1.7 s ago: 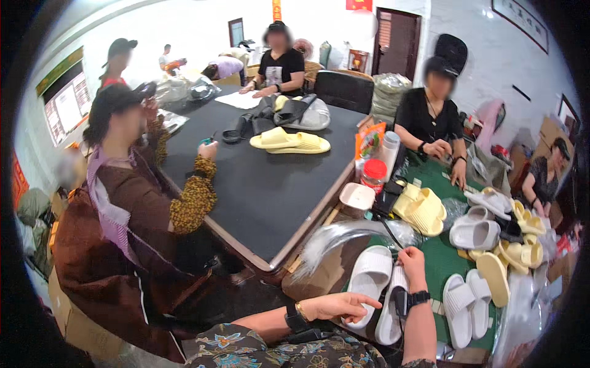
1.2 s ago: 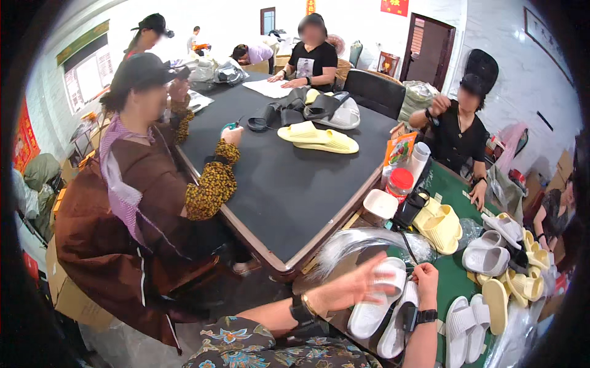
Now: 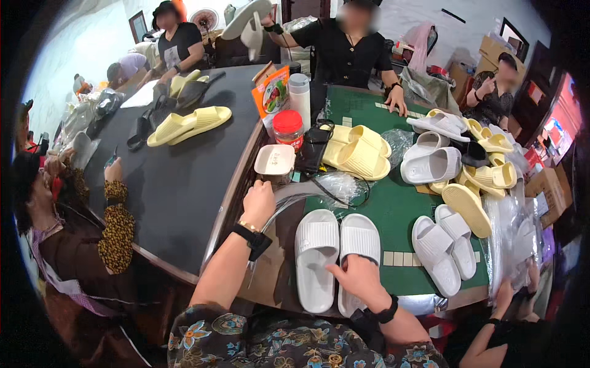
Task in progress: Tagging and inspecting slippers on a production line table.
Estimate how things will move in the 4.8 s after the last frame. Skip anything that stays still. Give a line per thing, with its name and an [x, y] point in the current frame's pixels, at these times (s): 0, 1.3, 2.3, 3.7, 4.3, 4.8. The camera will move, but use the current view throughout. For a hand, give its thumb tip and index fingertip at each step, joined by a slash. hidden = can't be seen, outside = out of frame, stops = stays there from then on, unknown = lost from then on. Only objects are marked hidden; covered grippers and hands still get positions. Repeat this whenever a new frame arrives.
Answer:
light grey slipper (left foot): [316, 259] [442, 186] stops
light grey slipper (right foot): [359, 258] [471, 208] stops
yellow slipper (left foot): [205, 122] [205, 122] [205, 122] [205, 122] [209, 121] [281, 183]
yellow slipper (right foot): [171, 129] [171, 129] [171, 129] [171, 129] [170, 137] [226, 141]
left hand: [271, 195]/[268, 189] [298, 200]/[292, 200] [299, 193]/[293, 193] [209, 139]/[200, 127] [186, 136]/[185, 132] [215, 169]/[219, 162]
right hand: [329, 268]/[347, 272] [369, 228]/[370, 216] [387, 233]/[378, 241] [425, 222]/[418, 227] [407, 223]/[401, 230] [420, 220]/[412, 225]

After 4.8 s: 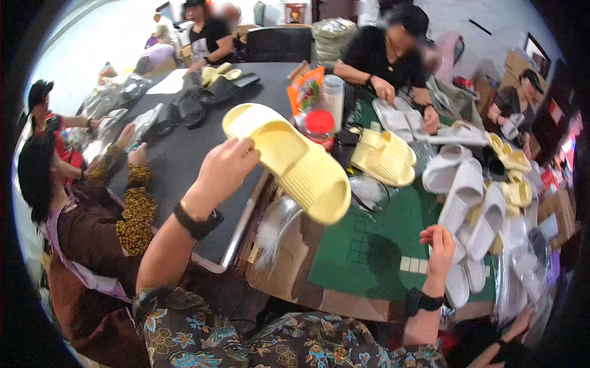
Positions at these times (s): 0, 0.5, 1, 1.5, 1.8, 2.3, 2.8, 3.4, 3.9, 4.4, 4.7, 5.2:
yellow slipper (left foot): [309, 179] [361, 304] [383, 268] [326, 275] [340, 268] stops
yellow slipper (right foot): [258, 133] [377, 241] [426, 219] [432, 249] [384, 271] [373, 271] stops
left hand: [245, 160]/[250, 153] [350, 266]/[354, 263] [361, 316]/[364, 290] [313, 238]/[314, 232] [336, 238]/[329, 210] [328, 258]/[335, 237] [352, 283]/[358, 282] [326, 265]/[326, 276] [312, 312]/[299, 315] [324, 285]/[311, 290] [329, 268]/[313, 272] [329, 236]/[321, 235]
right hand: [437, 227]/[429, 231] [381, 263]/[390, 266] [427, 237]/[422, 245] [445, 251]/[445, 257] [398, 270]/[403, 273] [399, 277]/[399, 275] [373, 286]/[369, 268] [356, 297]/[358, 294] [337, 329]/[346, 328] [345, 307]/[353, 308] [362, 284]/[364, 271] [362, 283]/[365, 271]

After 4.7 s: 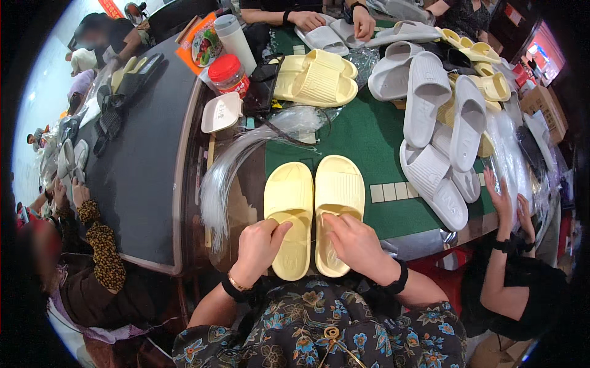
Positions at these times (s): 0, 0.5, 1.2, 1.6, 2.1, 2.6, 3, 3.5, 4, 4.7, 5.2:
left hand: [289, 225]/[274, 235] [273, 190]/[265, 192] [267, 172]/[262, 184] [286, 177]/[272, 182] [291, 161]/[289, 163] [309, 166]/[311, 163] [308, 170]/[307, 156] stops
right hand: [332, 234]/[328, 218] [333, 231]/[331, 217] [373, 177]/[375, 168] [369, 167]/[370, 165] [370, 151]/[371, 156] [320, 162]/[315, 153] [321, 163]/[318, 160] stops

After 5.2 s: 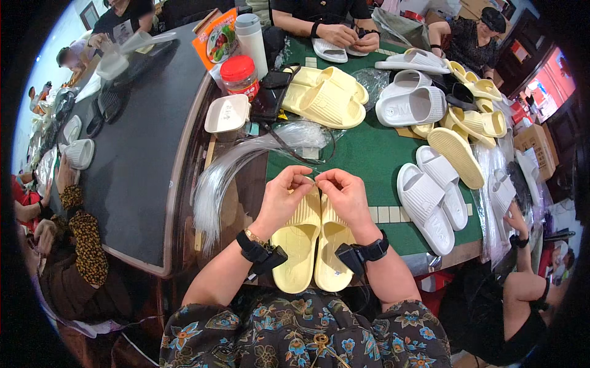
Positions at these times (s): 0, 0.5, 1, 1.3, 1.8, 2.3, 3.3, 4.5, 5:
yellow slipper (left foot): [296, 239] [296, 239] [296, 239] [296, 239] [296, 239] [296, 239] [295, 235] [448, 116] [446, 123]
yellow slipper (right foot): [335, 239] [335, 239] [335, 239] [335, 239] [335, 239] [335, 239] [339, 239] [483, 133] [477, 145]
left hand: [309, 186]/[308, 173] [308, 184]/[307, 177] [312, 188]/[311, 185] [312, 189]/[310, 185] [312, 186]/[309, 182] [311, 189]/[311, 183] [288, 183]/[284, 170] [251, 190]/[253, 188] [239, 181]/[248, 189]
right hand: [322, 182]/[319, 179] [321, 184]/[319, 182] [322, 183]/[320, 183] [319, 184]/[318, 184] [320, 182]/[319, 182] [319, 184]/[321, 186] [343, 193]/[339, 191] [452, 145]/[459, 148] [313, 209]/[304, 201]

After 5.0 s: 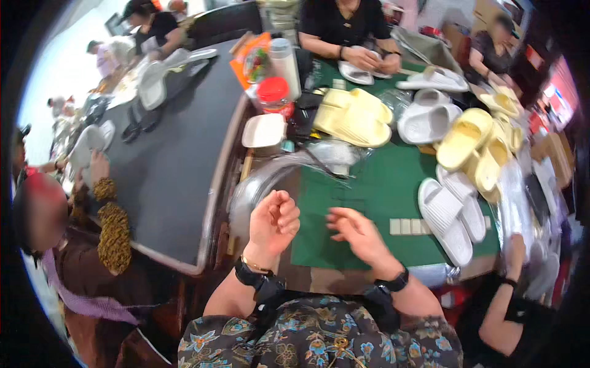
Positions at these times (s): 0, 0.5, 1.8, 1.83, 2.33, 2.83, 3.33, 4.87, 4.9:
light grey slipper (left foot): hidden hidden hidden hidden hidden hidden [122, 151] [213, 170] [220, 177]
light grey slipper (right foot): hidden hidden hidden hidden hidden hidden [119, 185] [242, 220] [244, 233]
left hand: [273, 191]/[281, 198] [271, 214]/[271, 208] [268, 239]/[276, 219] [268, 239]/[276, 219] [272, 241]/[277, 228] [254, 209]/[254, 207] [213, 130]/[221, 131] [226, 187]/[226, 183] [241, 197]/[240, 192]
right hand: [340, 218]/[332, 212] [350, 217]/[337, 213] [380, 201]/[373, 200] [379, 201]/[372, 199] [378, 202]/[372, 201] [372, 206]/[367, 205] [367, 207]/[361, 207] [365, 227]/[361, 207] [360, 234]/[356, 208]

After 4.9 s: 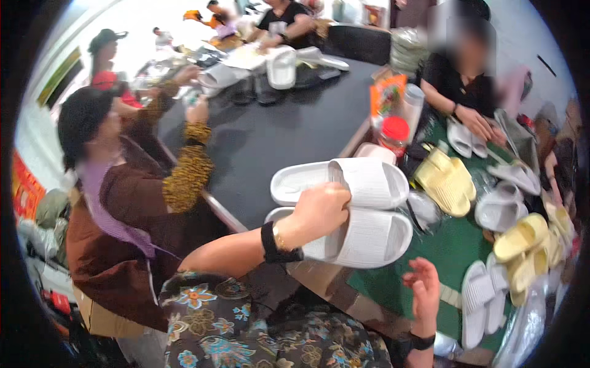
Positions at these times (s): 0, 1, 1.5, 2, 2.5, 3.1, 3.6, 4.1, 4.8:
light grey slipper (left foot): [341, 182] [379, 253] [371, 271] stops
light grey slipper (right foot): [346, 237] [392, 294] [403, 292] stops
thin clear plastic tag fastener: hidden hidden hidden hidden hidden hidden [400, 213] [472, 239] [372, 297]
left hand: [341, 207]/[342, 202] [388, 286]/[379, 277] [382, 251]/[377, 245] [380, 188]/[380, 185] [376, 145]/[375, 148] [396, 202]/[394, 199] [385, 210]/[388, 198] [363, 192]/[366, 185] [382, 235]/[386, 246]
right hand: [414, 282]/[420, 260] [418, 279]/[433, 265] [427, 260]/[432, 251] [426, 261]/[430, 253] [426, 260]/[430, 253] [424, 243]/[430, 229] [412, 221]/[405, 222] [496, 262]/[488, 261] [393, 318]/[382, 323]

